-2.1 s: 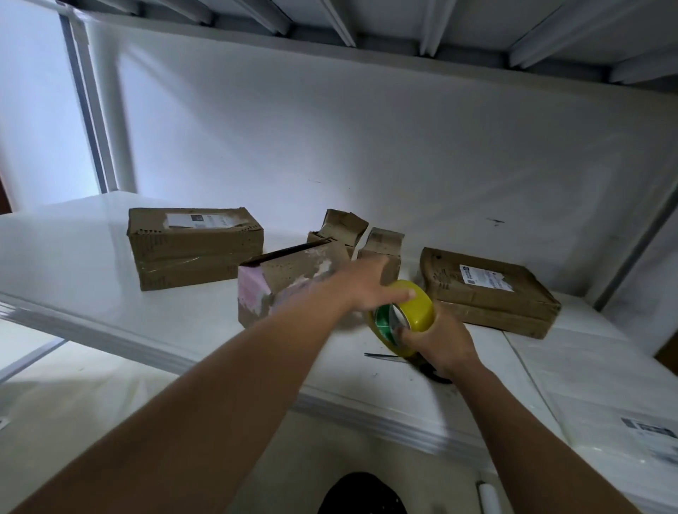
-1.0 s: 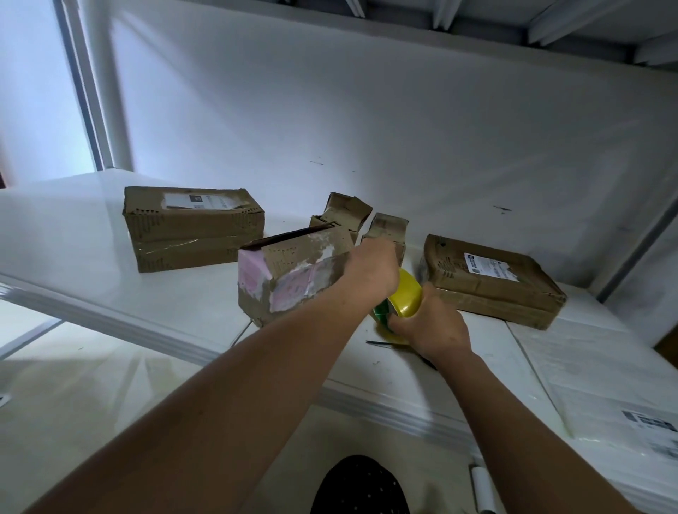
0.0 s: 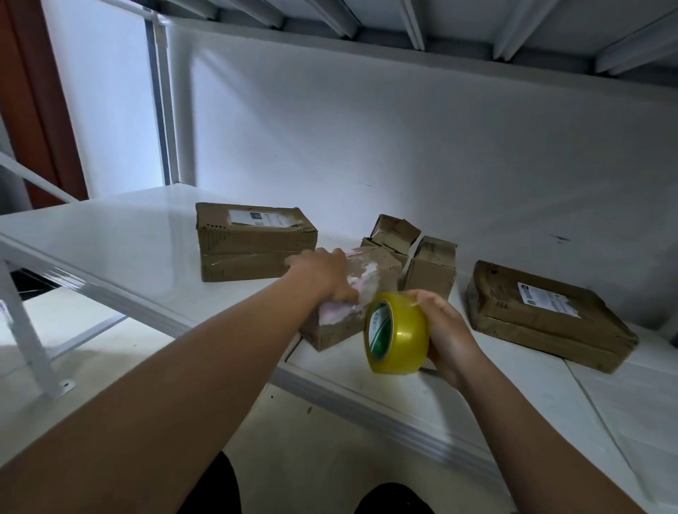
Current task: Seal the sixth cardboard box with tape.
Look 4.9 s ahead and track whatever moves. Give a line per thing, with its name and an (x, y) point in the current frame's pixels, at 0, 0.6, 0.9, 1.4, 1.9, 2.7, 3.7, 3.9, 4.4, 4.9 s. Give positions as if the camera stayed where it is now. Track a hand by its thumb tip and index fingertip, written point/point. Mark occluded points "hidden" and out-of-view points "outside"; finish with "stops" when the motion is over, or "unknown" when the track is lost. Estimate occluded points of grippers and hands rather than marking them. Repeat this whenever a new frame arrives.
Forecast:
cardboard box with torn pink label: (350, 297) (359, 292) (358, 296) (360, 318) (335, 320) (341, 326) (341, 326) (341, 326) (338, 315) (352, 329)
yellow tape roll: (396, 333) (460, 342) (454, 358) (460, 351) (434, 351) (448, 356) (458, 370) (438, 369) (426, 369) (423, 370)
left hand: (360, 295)/(335, 260) (342, 269)/(342, 293) (346, 274)/(343, 275) (328, 305)/(358, 259) (343, 290)/(317, 323) (411, 291)/(393, 306) (358, 255)/(358, 279) (346, 272)/(335, 292) (337, 279)/(323, 284) (362, 279)/(369, 246)
right hand: (414, 295)/(401, 292) (461, 282)/(452, 300) (443, 292)/(435, 315) (460, 290)/(450, 310) (416, 293)/(410, 307) (409, 297)/(407, 313) (398, 281)/(393, 315) (382, 289)/(384, 310) (361, 298)/(381, 306) (363, 305)/(369, 315)

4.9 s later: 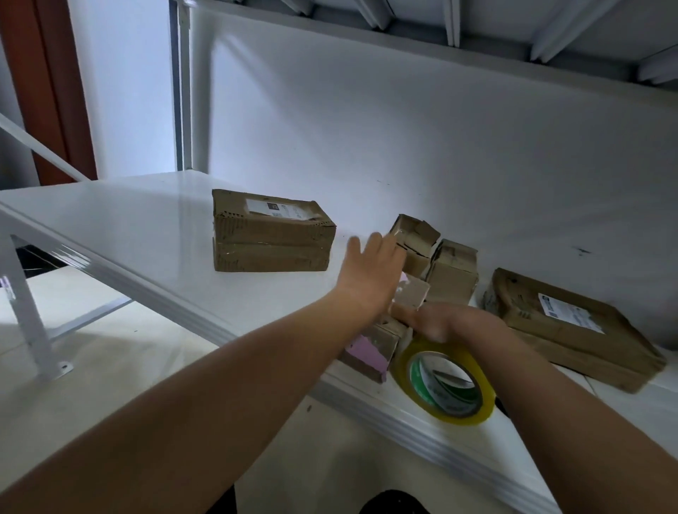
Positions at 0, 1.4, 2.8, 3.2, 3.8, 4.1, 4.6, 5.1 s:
cardboard box with torn pink label: (381, 332) (371, 320) (400, 342) (398, 353) (418, 322) (406, 315) (412, 330) (402, 318)
yellow tape roll: (445, 378) (439, 375) (389, 267) (418, 295) (425, 387) (414, 380) (404, 282) (396, 267)
left hand: (384, 279)/(394, 245) (363, 277)/(338, 295) (399, 328)/(335, 257) (403, 330)/(343, 253) (396, 352)/(346, 260) (382, 367)/(343, 298) (379, 364)/(351, 275) (380, 359)/(347, 263)
right hand: (385, 307)/(388, 317) (384, 292)/(387, 306) (389, 216)/(370, 247) (386, 240)/(380, 273) (403, 335)/(386, 356) (391, 336)/(380, 359) (387, 236)/(374, 260) (378, 219)/(366, 244)

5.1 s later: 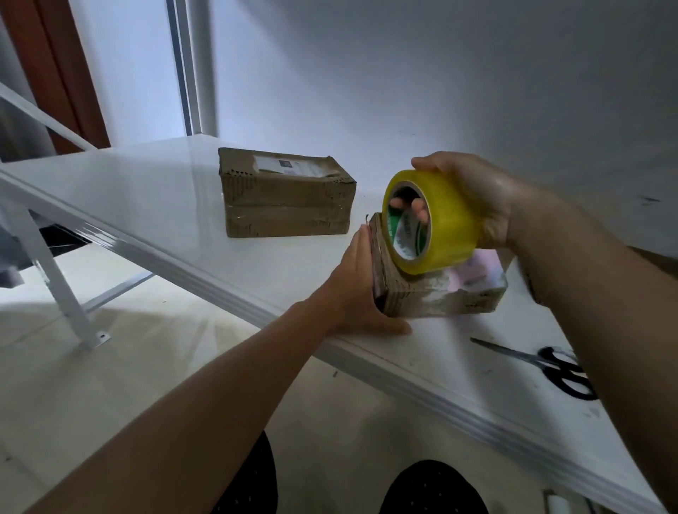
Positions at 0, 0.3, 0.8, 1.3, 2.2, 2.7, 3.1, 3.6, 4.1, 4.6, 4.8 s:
cardboard box with torn pink label: (440, 280) (439, 276) (438, 277) (394, 243) (419, 253) (422, 274) (447, 279) (443, 280) (427, 246) (404, 271) (409, 275)
yellow tape roll: (429, 221) (433, 222) (430, 227) (447, 279) (436, 319) (468, 226) (438, 208) (436, 213) (459, 306) (475, 276) (487, 276)
left hand: (410, 327)/(370, 222) (412, 308)/(365, 215) (413, 302)/(359, 214) (406, 296)/(358, 220) (396, 287)/(363, 254) (430, 259)/(377, 244) (450, 302)/(391, 200) (434, 278)/(386, 216) (417, 300)/(366, 213) (429, 296)/(351, 209) (415, 335)/(384, 215)
right hand: (407, 163)/(393, 196) (414, 158)/(395, 198) (410, 165)/(396, 202) (418, 214)/(414, 252) (414, 251)/(423, 273) (455, 179)/(448, 196) (425, 149)/(430, 170) (412, 157)/(422, 185) (421, 249)/(430, 260) (448, 218)/(421, 242) (465, 225)/(449, 247)

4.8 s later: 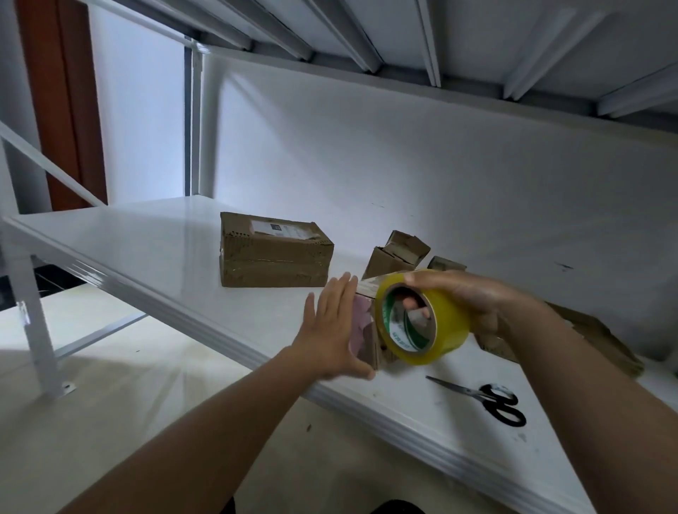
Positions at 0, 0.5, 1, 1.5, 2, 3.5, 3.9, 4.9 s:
cardboard box with torn pink label: (373, 320) (379, 321) (380, 298) (374, 303) (370, 301) (382, 328) (392, 323) (380, 301)
yellow tape roll: (422, 317) (384, 278) (411, 366) (406, 361) (406, 358) (393, 275) (375, 267) (409, 361)
left hand: (379, 371)/(354, 272) (377, 336)/(343, 277) (369, 335)/(333, 284) (377, 328)/(336, 304) (352, 354)/(342, 331) (320, 286)/(323, 291) (383, 332)/(331, 267) (375, 324)/(339, 282)
right hand: (405, 281)/(397, 296) (380, 254)/(366, 270) (374, 326)/(381, 347) (374, 318)/(379, 344) (375, 313)/(387, 331) (386, 249)/(374, 254) (360, 224)/(360, 247) (366, 316)/(379, 329)

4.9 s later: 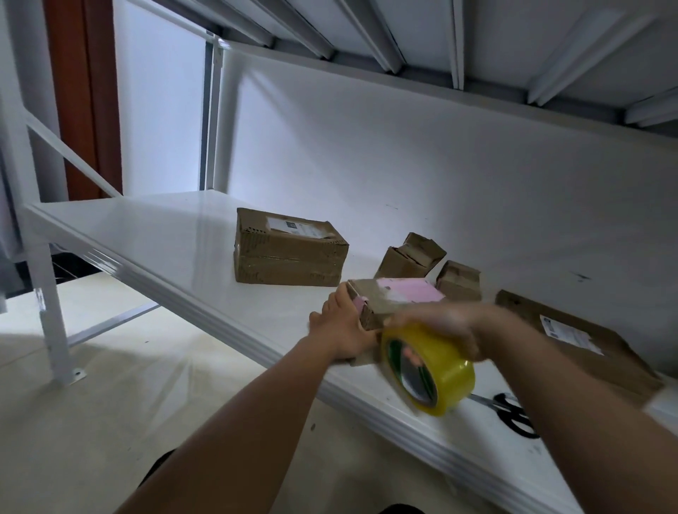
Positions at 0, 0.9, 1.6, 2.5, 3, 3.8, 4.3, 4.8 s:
cardboard box with torn pink label: (396, 304) (398, 303) (409, 334) (389, 304) (388, 309) (387, 313) (372, 318) (375, 322)
yellow tape roll: (427, 367) (410, 378) (413, 300) (419, 369) (421, 365) (432, 363) (453, 348) (444, 351)
left hand: (391, 327)/(354, 283) (384, 329)/(355, 283) (390, 362)/(356, 273) (383, 345)/(343, 286) (359, 287)/(337, 286) (367, 293)/(357, 282) (347, 304)/(345, 292) (439, 290)/(419, 300)
right hand: (385, 319)/(397, 332) (378, 330)/(380, 341) (382, 259)/(388, 272) (375, 330)/(386, 347) (384, 316)/(397, 329) (406, 311)/(408, 328) (415, 304)/(445, 321) (411, 299)/(413, 314)

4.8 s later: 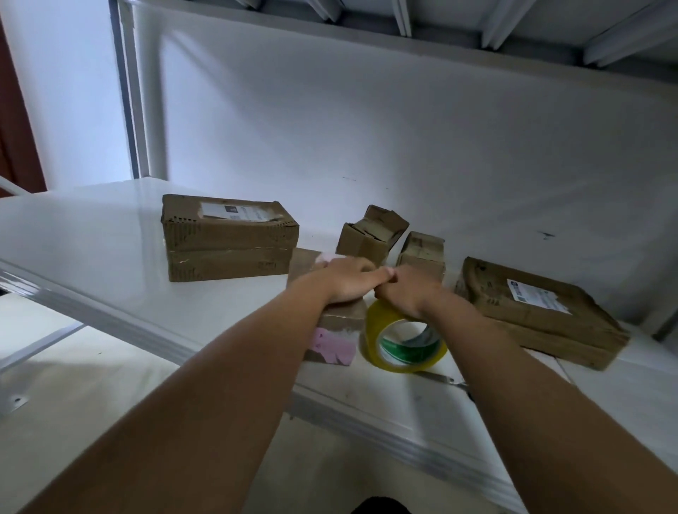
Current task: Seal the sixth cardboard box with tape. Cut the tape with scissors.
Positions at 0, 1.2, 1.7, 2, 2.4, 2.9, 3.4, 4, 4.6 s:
black-handled scissors: (453, 383) (474, 394) (511, 394) (511, 362) (509, 255) (427, 381) (380, 374) (371, 370) (377, 361)
left hand: (396, 267)/(379, 280) (398, 298)/(373, 284) (399, 299)/(373, 287) (399, 297)/(374, 284) (398, 297)/(374, 284) (400, 296)/(375, 281) (401, 297)/(374, 284) (402, 296)/(376, 287) (399, 296)/(372, 294)
right hand: (369, 279)/(374, 295) (491, 402)/(505, 393) (535, 411)/(550, 406) (527, 365)/(526, 369) (488, 239)/(476, 282) (450, 383)/(424, 416) (378, 337)/(371, 403) (367, 310)/(366, 372) (369, 310)/(370, 358)

